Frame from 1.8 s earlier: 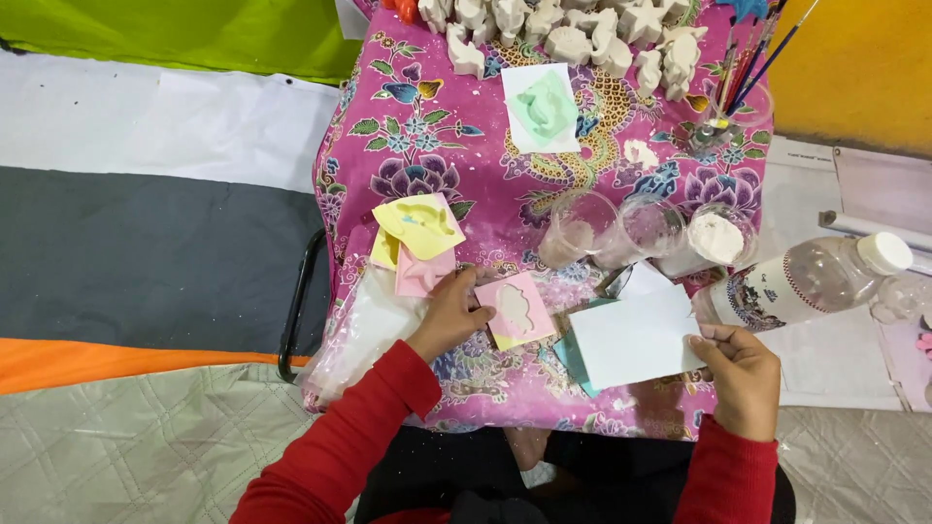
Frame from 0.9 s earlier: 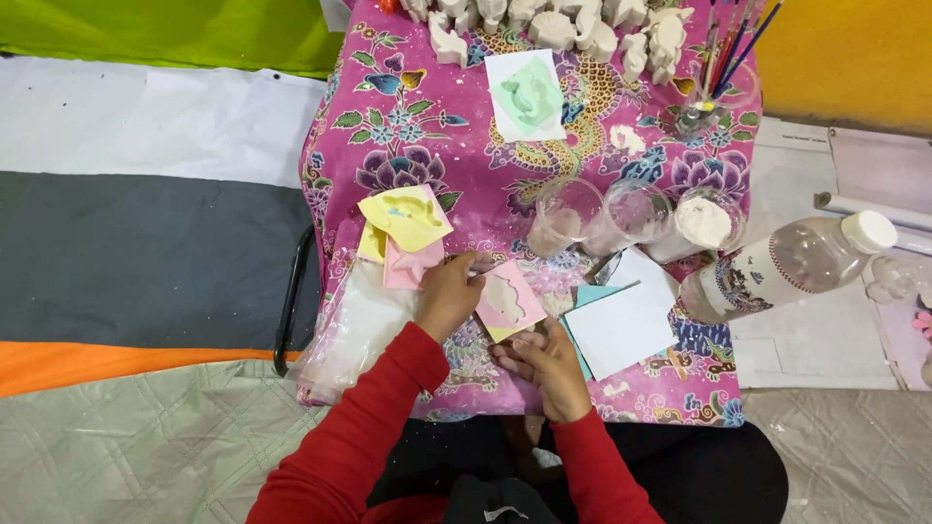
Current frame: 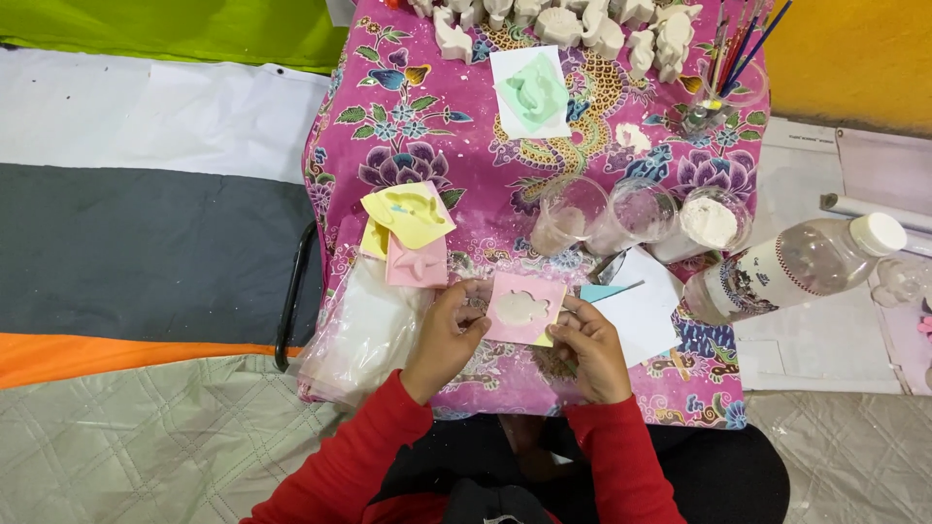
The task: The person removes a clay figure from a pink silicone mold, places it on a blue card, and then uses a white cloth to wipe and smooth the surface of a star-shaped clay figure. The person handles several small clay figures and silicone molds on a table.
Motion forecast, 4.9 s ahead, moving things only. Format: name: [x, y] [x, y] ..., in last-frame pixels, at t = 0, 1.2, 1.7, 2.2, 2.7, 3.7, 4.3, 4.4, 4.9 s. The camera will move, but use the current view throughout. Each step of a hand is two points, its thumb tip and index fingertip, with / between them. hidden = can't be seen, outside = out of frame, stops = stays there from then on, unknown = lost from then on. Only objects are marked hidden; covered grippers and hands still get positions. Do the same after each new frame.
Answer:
pink silicone mold with yellow corner: [524, 309] [499, 286] [519, 285] stops
white card: [641, 323] [641, 323] [605, 329] [631, 359] stops
blue card with clay scraps: [599, 293] [599, 293] [599, 293] [608, 290] [621, 294] [649, 301] [687, 322] [687, 326] [688, 335]
left hand: [487, 322]/[483, 283] [475, 332]/[468, 300] [443, 294]/[433, 304] [460, 309]/[455, 306] [483, 322]/[479, 316] [552, 334]/[544, 309] [552, 350]/[563, 324] [547, 351]/[556, 329] [559, 347]/[570, 306]
right hand: [554, 329]/[556, 298] [538, 299]/[545, 286] [630, 317]/[629, 308] [612, 323]/[587, 290] [600, 299]/[582, 299] [708, 299]/[717, 285] [749, 344]/[759, 327] [745, 349]/[756, 334] [741, 362]/[755, 349]

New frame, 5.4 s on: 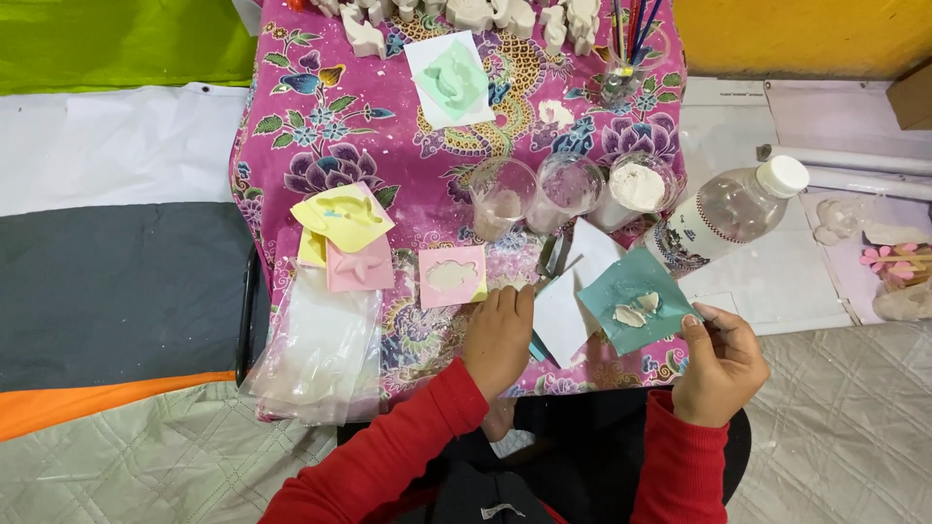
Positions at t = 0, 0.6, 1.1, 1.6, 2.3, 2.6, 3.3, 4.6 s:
pink silicone mold with yellow corner: [453, 275] [453, 275] [453, 275] hidden hidden hidden [471, 272] [431, 276]
blue card with clay scraps: [636, 301] [618, 295] [561, 301] [580, 298] stops
small plain blue card: [536, 348] [501, 301] [418, 266] [456, 276] [434, 280] [440, 278] [440, 277] [394, 263]
left hand: [521, 324]/[528, 287] [488, 311]/[479, 294] [399, 276]/[394, 258] [435, 292]/[422, 268] [429, 296]/[411, 274] [433, 280]/[415, 262] [459, 306]/[461, 263] [421, 264]/[431, 251]
right hand: [686, 318]/[701, 309] [680, 314]/[688, 303] [584, 296]/[588, 284] [478, 283]/[485, 263] [465, 275]/[467, 260] [470, 272]/[487, 253] [490, 291]/[482, 256] [476, 259]/[470, 231]

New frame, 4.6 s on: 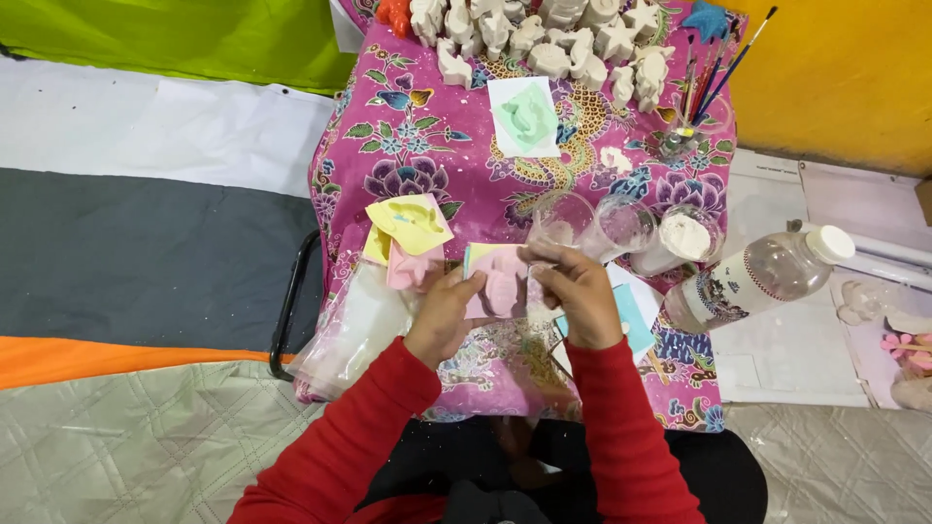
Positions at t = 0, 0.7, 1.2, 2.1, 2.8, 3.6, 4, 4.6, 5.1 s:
pink silicone mold with yellow corner: [497, 281] [503, 281] [572, 168] [599, 132] [598, 131] [591, 123] stops
small plain blue card: [469, 263] [465, 273] [535, 184] hidden hidden hidden hidden hidden hidden
stack of clear plastic bags: [357, 332] [357, 332] [357, 332] [357, 332] [357, 332] [357, 332] [392, 338] [382, 340] [383, 339]
left hand: [475, 273]/[483, 264] [479, 278]/[486, 273] [510, 232]/[517, 209] [451, 263]/[458, 251] [449, 273]/[455, 259] [502, 308]/[500, 288] [390, 267]/[370, 257] [366, 325]/[345, 300] [365, 326]/[346, 303]
right hand: [536, 272]/[532, 247] [506, 291]/[524, 257] [584, 167]/[592, 149] [607, 132]/[623, 127] [609, 139]/[615, 126] [609, 148]/[595, 135] [567, 191]/[566, 181] [403, 287]/[406, 280] [421, 273]/[419, 259]

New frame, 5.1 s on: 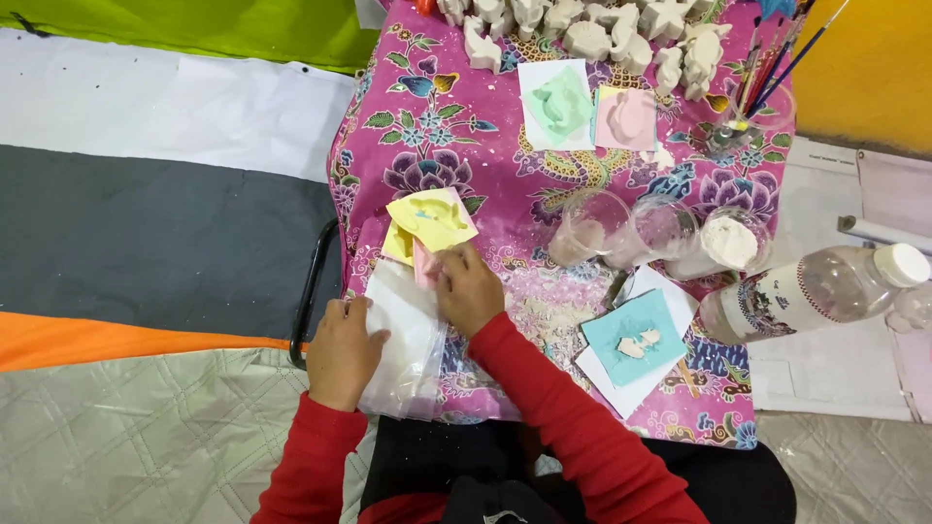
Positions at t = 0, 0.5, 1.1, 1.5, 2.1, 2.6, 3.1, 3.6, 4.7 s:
blue card with clay scraps: [633, 338] [633, 338] [633, 338] [633, 338] [633, 338] [632, 338] [645, 347] [680, 327] [680, 327]
pink starfish silicone mold: [428, 263] [455, 272] [444, 222] [439, 219] [446, 220] [455, 209] stops
stack of clear plastic bags: [402, 341] [405, 343] [405, 338] [402, 337] [393, 319] stops
small folded white and grey sanding cloth: [617, 288] [617, 288] [617, 288] [617, 288] [617, 288] [617, 288] [617, 288] [617, 288] [640, 307]
left hand: [384, 330]/[365, 305] [386, 332]/[366, 306] [387, 328]/[366, 302] [388, 329]/[363, 303] [388, 320]/[367, 296] [512, 351]/[507, 332] [554, 378]/[554, 359] [525, 360]/[525, 340] [504, 204]/[501, 237]
right hand: [443, 275]/[442, 261] [461, 277]/[464, 272] [448, 242]/[447, 239] [446, 237]/[442, 232] [477, 265]/[467, 238] [662, 358]/[681, 338] [676, 333]/[680, 320] [636, 295]/[639, 300] [643, 335]/[645, 339]

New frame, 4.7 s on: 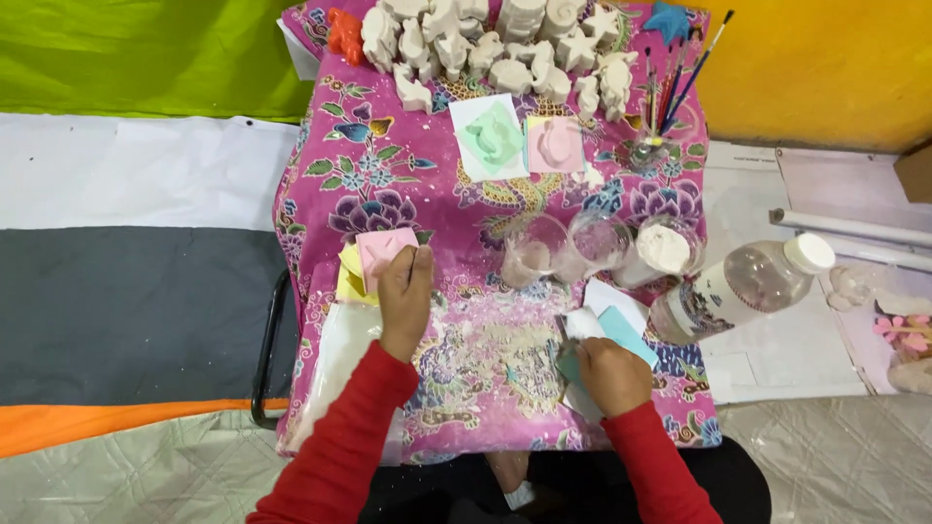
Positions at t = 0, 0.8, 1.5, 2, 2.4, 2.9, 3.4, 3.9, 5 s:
white clay figure: hidden hidden [447, 50] [433, 46] [439, 38] [504, 357] [512, 359] [512, 347] [479, 326]
small folded white and grey sanding cloth: [580, 326] [572, 308] [572, 308] [572, 308] [572, 308] [572, 308] [572, 308] hidden [577, 335]
left hand: [425, 248]/[427, 280] [453, 281]/[457, 280] [458, 293]/[452, 288] [464, 302]/[456, 293] [450, 287]/[452, 287] [499, 354]/[499, 305] [519, 400]/[514, 339] [510, 353]/[516, 331] [469, 323]/[483, 297]
right hand: [584, 353]/[588, 357] outside [469, 36]/[450, 18] [449, 46]/[419, 38] [449, 40]/[437, 25] [522, 373]/[510, 335] [531, 380]/[534, 336] [534, 336]/[534, 306] [584, 351]/[603, 337]

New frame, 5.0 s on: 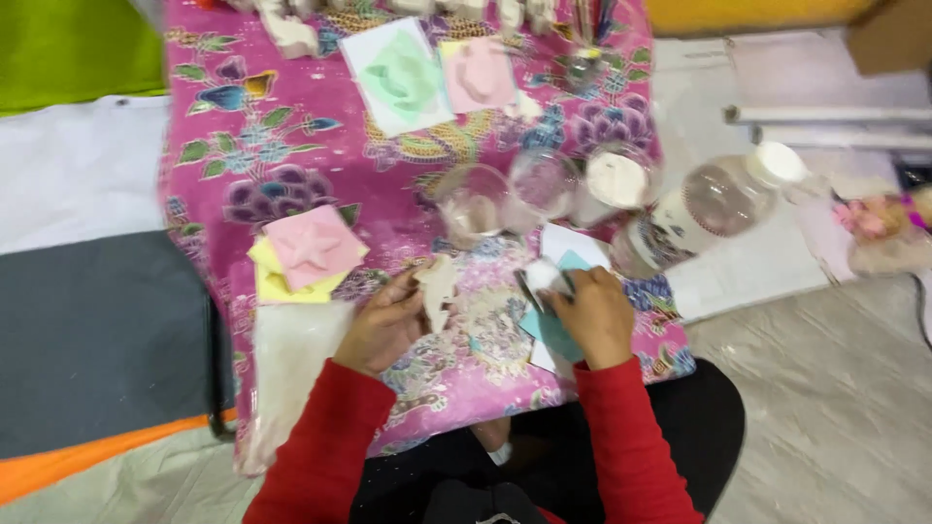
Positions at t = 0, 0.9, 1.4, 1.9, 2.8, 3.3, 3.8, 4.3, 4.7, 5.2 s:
white clay figure: [435, 291] [473, 305] [473, 309] [474, 304] [480, 297] [481, 295] [481, 293] [476, 296] [477, 293] [469, 286]
small folded white and grey sanding cloth: [542, 282] [506, 281] [479, 264] [487, 270] [499, 263] [503, 259] [500, 264] [493, 267] [515, 255] [498, 261]
left hand: [421, 293]/[434, 260] [463, 311]/[477, 265] [464, 312]/[481, 292] [472, 312]/[476, 266] [476, 321]/[476, 273] [476, 319]/[475, 267] [472, 318]/[473, 266] [473, 316]/[474, 265] [470, 315]/[471, 265] [450, 302]/[466, 260]
right hand: [550, 299]/[569, 281] [531, 307]/[508, 292] [486, 299]/[461, 284] [506, 292]/[472, 277] [505, 285]/[482, 276] [515, 277]/[483, 270] [519, 281]/[490, 271] [504, 284]/[474, 276] [518, 276]/[491, 270] [513, 275]/[481, 270]

